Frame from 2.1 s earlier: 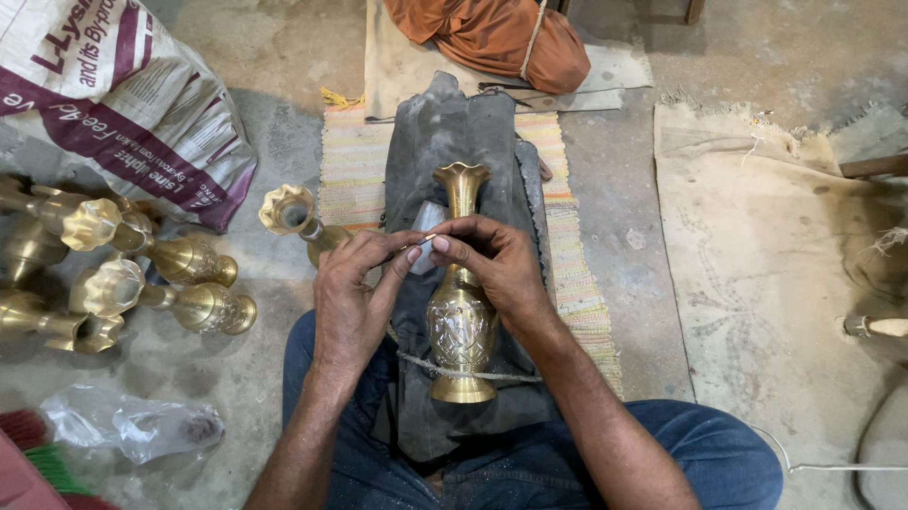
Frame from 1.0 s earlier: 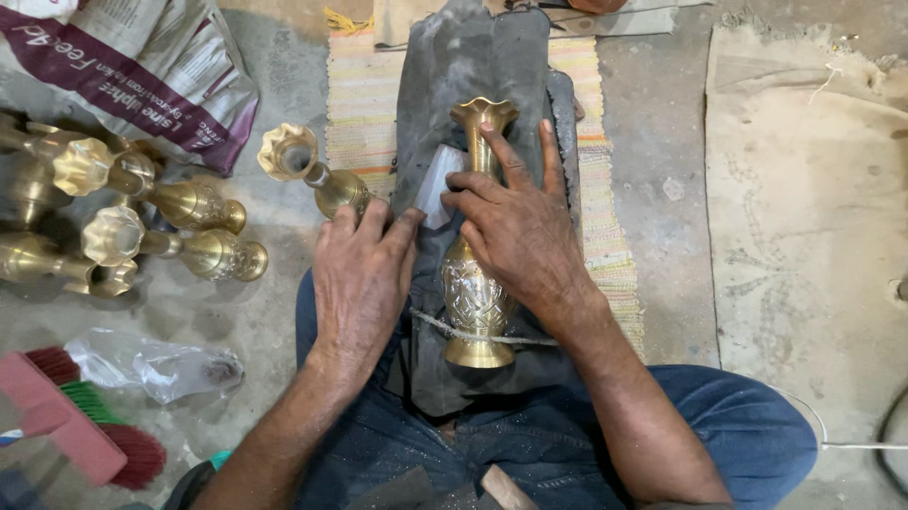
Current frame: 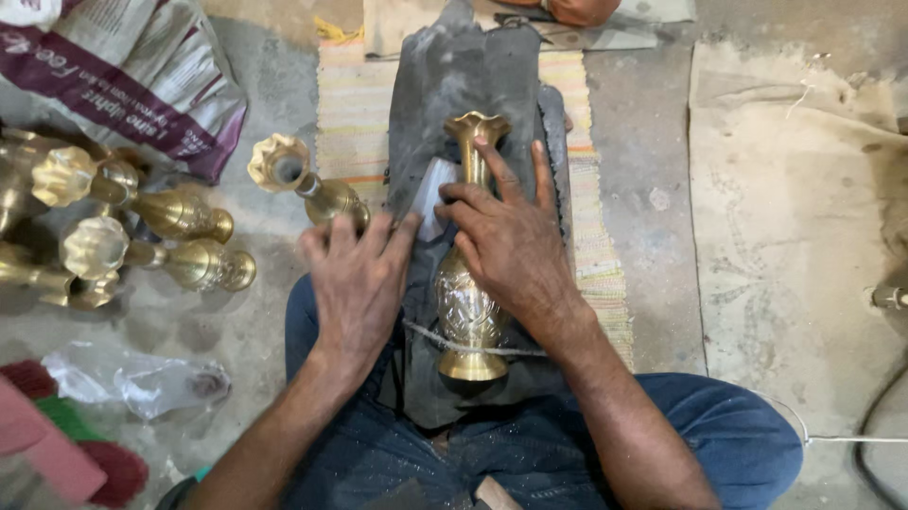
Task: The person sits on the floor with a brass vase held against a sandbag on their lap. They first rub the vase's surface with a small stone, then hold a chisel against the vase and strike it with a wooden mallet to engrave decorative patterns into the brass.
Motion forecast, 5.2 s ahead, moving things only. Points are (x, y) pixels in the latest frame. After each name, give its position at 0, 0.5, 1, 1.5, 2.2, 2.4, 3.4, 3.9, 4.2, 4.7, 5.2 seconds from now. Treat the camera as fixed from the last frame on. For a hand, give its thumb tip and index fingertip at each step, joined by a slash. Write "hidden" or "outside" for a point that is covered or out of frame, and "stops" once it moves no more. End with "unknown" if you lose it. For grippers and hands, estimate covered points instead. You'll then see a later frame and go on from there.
left hand: (400, 249)/(407, 220) (404, 245)/(403, 218) (404, 237)/(412, 206) (398, 246)/(406, 211) (398, 234)/(406, 196) (401, 236)/(404, 203) (404, 235)/(406, 201) (405, 237)/(408, 207) (407, 241)/(409, 212) (413, 242)/(413, 212) (416, 248)/(418, 219)

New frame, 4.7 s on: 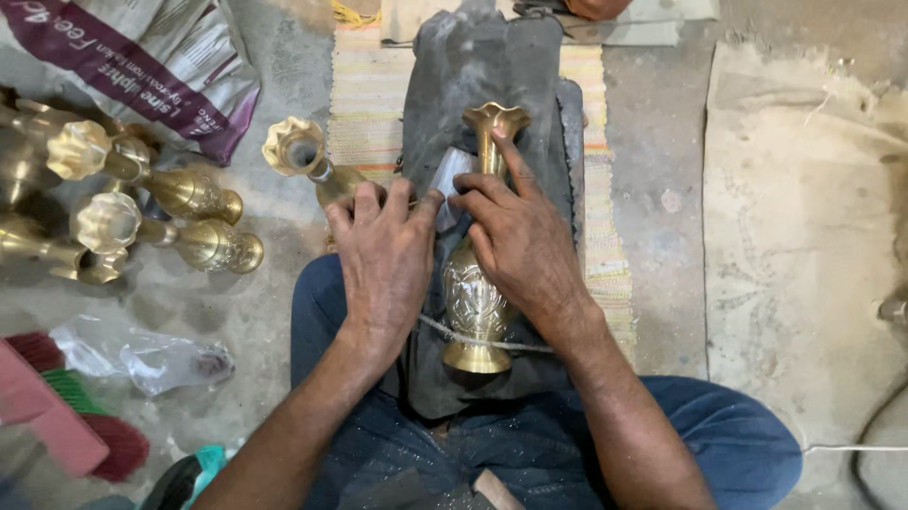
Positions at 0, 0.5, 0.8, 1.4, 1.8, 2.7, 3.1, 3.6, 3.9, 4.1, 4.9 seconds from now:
left hand: (424, 232)/(425, 203) (426, 239)/(430, 210) (426, 232)/(430, 202) (421, 239)/(426, 204) (430, 219)/(437, 186) (426, 236)/(433, 219) (428, 236)/(433, 208) (438, 235)/(445, 208) (441, 228)/(450, 203) (439, 228)/(446, 208) (468, 200)/(430, 170)
right hand: (473, 227)/(457, 203) (478, 227)/(461, 204) (479, 225)/(459, 202) (479, 224)/(462, 202) (481, 224)/(458, 186) (489, 219)/(466, 141) (492, 217)/(466, 139) (497, 207)/(471, 137) (499, 209)/(473, 137) (496, 203)/(472, 135) (583, 224)/(573, 210)

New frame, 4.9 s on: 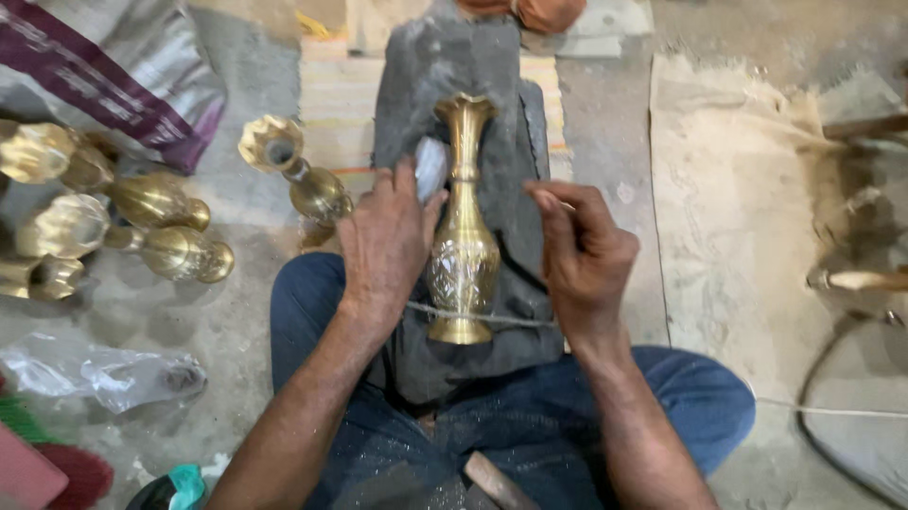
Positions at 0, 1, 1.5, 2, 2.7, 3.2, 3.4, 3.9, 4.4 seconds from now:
small grey-blue stone: (430, 169) (263, 348) (266, 356) (272, 371) hidden hidden hidden hidden hidden
thin metal chisel: hidden hidden (233, 319) (402, 271) (491, 225) (516, 255) (508, 239) (517, 255) (512, 255)
wooden mallet stick: (498, 483) (499, 445) (560, 412) (593, 310) (584, 209) (567, 234) (570, 242) (576, 247) (575, 251)
left hand: (440, 193)/(402, 167) (284, 349)/(251, 351) (249, 305)/(237, 280) (425, 287)/(428, 271) (496, 259)/(494, 236) (509, 285)/(527, 246) (496, 274)/(504, 241) (504, 287)/(513, 252) (503, 284)/(506, 253)
right hand: (547, 205)/(538, 194) (508, 465)/(514, 438) (538, 436)/(551, 389) (567, 340)/(586, 310) (572, 256)/(590, 212) (553, 258)/(572, 234) (559, 260)/(579, 232) (580, 266)/(599, 236) (576, 266)/(603, 240)

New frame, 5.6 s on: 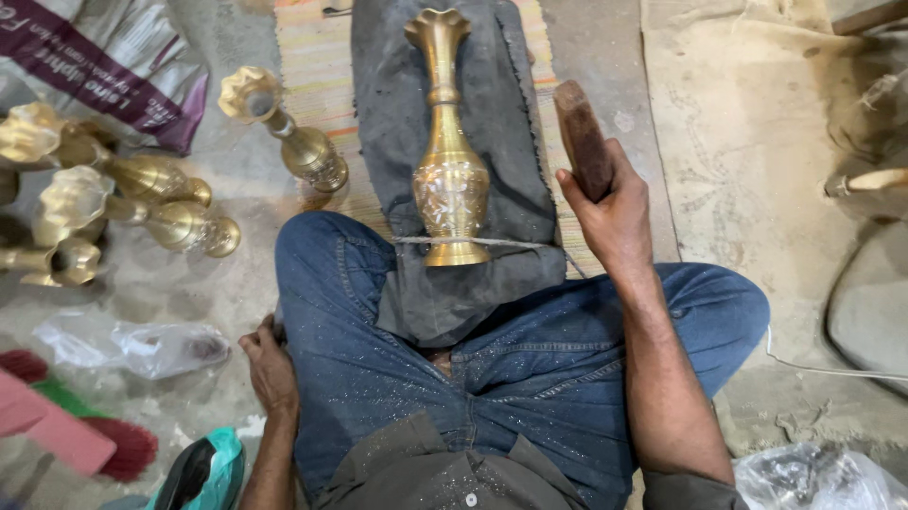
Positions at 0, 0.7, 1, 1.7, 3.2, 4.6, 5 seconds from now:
small grey-blue stone: (278, 326) (363, 255) (519, 209) (602, 135) hidden hidden hidden
thin metal chisel: hidden hidden hidden (349, 279) (463, 160) (504, 168) (498, 179)
wooden mallet stick: (583, 140) (534, 203) (601, 172) (640, 143) (537, 124) (567, 150) (555, 160)
left hand: (275, 316)/(267, 288) (368, 293)/(328, 258) (492, 273)/(465, 205) (381, 271)/(372, 249) (473, 194)/(469, 155) (499, 202)/(506, 164) (494, 213)/(503, 170)
right hand: (560, 173)/(585, 162) (506, 240)/(494, 209) (562, 197)/(563, 187) (597, 105)/(593, 120) (528, 175)/(558, 147) (574, 171)/(607, 155) (574, 186)/(595, 148)

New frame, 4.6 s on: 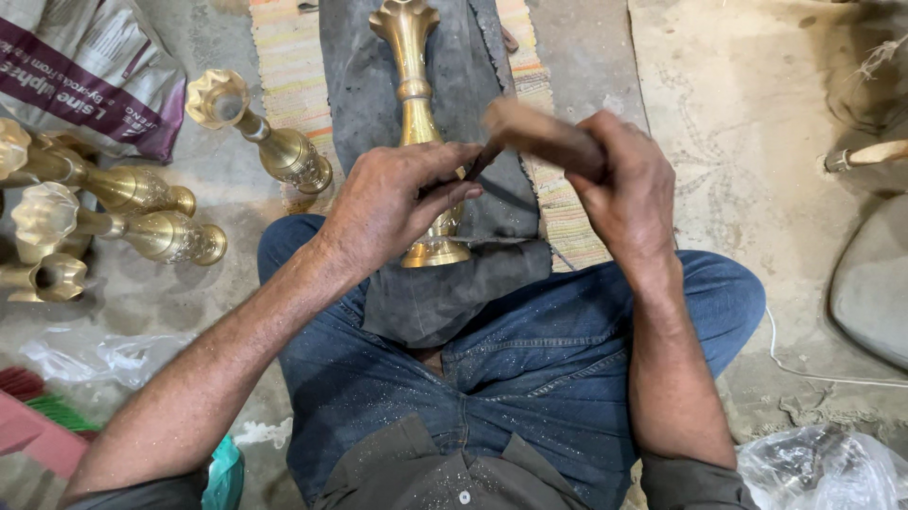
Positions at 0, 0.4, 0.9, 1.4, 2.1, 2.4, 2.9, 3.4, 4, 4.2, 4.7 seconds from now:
wooden mallet stick: (548, 139) (537, 150) (579, 115) (541, 145) (570, 125) (589, 107) (534, 147) (568, 128) (580, 105) (581, 104) (536, 145)
left hand: (478, 197)/(484, 157) (473, 208)/(481, 163) (472, 200)/(483, 154) (469, 201)/(475, 160) (467, 200)/(475, 156) (467, 200)/(477, 152) (465, 201)/(473, 157) stops
right hand: (557, 160)/(589, 142) (559, 175)/(578, 134) (572, 144)/(595, 133) (558, 169)/(582, 143) (567, 167)/(591, 141) (556, 152)/(584, 133) (559, 176)/(576, 140) (563, 168)/(586, 138) (554, 164)/(588, 148) (558, 169)/(583, 148) (554, 171)/(582, 147)

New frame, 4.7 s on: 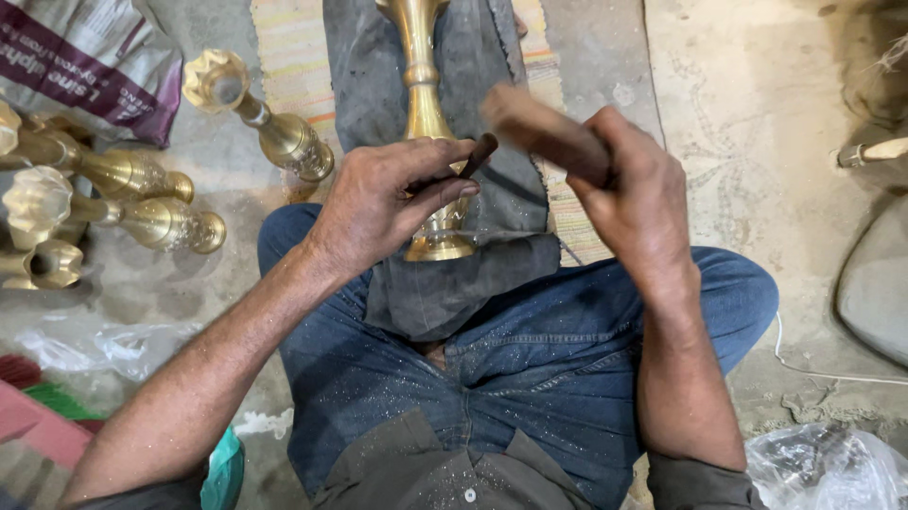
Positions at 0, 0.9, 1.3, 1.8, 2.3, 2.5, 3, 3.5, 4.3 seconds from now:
thin metal chisel: (477, 157) (475, 155) (474, 147) (473, 152) (459, 149) (462, 146) (458, 173) (462, 155) (450, 163)
wooden mallet stick: (549, 135) (549, 140) (598, 97) (591, 107) (581, 87) (552, 106) (533, 139) (561, 85) (518, 118)
left hand: (470, 197)/(479, 149) (469, 194)/(473, 150) (469, 188)/(478, 136) (467, 194)/(474, 148) (459, 185)/(465, 139) (461, 187)/(468, 137) (462, 199)/(464, 156) (459, 199)/(459, 149) (452, 189)/(451, 145)
right hand: (566, 163)/(597, 138) (573, 170)/(603, 141) (578, 142)/(614, 138) (581, 166)/(602, 133) (571, 130)/(599, 107) (579, 142)/(588, 88) (580, 152)/(595, 125) (576, 140)/(597, 97) (567, 125)/(579, 81)

